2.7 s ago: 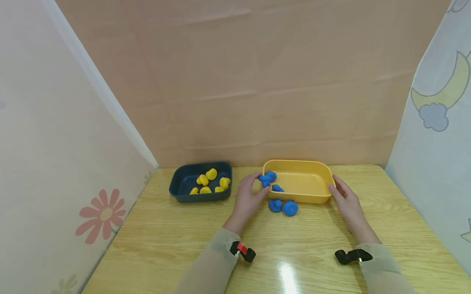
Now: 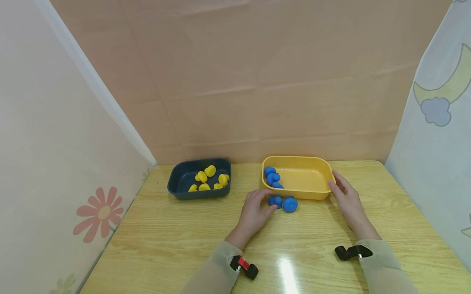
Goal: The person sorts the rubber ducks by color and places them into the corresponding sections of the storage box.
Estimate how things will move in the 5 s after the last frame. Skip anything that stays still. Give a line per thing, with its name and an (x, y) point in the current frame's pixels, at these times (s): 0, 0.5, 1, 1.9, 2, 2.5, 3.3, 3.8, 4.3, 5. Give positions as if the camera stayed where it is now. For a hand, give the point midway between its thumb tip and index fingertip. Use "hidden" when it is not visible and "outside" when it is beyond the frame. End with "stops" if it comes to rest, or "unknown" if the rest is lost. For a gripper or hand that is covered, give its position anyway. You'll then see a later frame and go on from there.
blue rubber duck: (275, 202) (275, 202) (277, 203) (275, 200) (275, 197) (277, 181) (282, 179) (309, 186) stops
left hand: (280, 201) (281, 203) (282, 205) (280, 201) (280, 198) (283, 182) (288, 179) (285, 182) (285, 193) (295, 205)

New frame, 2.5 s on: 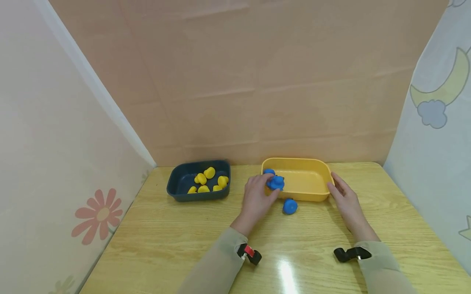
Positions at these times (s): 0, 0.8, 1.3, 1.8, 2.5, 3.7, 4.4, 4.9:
blue rubber duck: (276, 183) (281, 181) (309, 187) stops
left hand: (282, 184) (287, 181) (284, 183) (284, 194) (294, 206) (292, 207) (293, 209) (293, 204)

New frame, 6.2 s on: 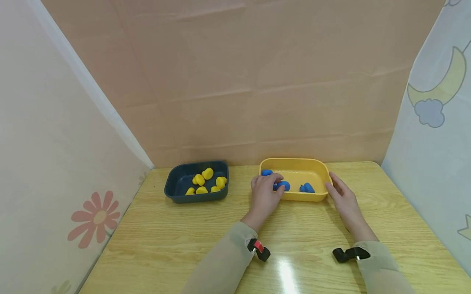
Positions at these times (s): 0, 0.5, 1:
blue rubber duck: (283, 186) (298, 189) (298, 189)
left hand: (289, 183) (283, 181) (269, 187)

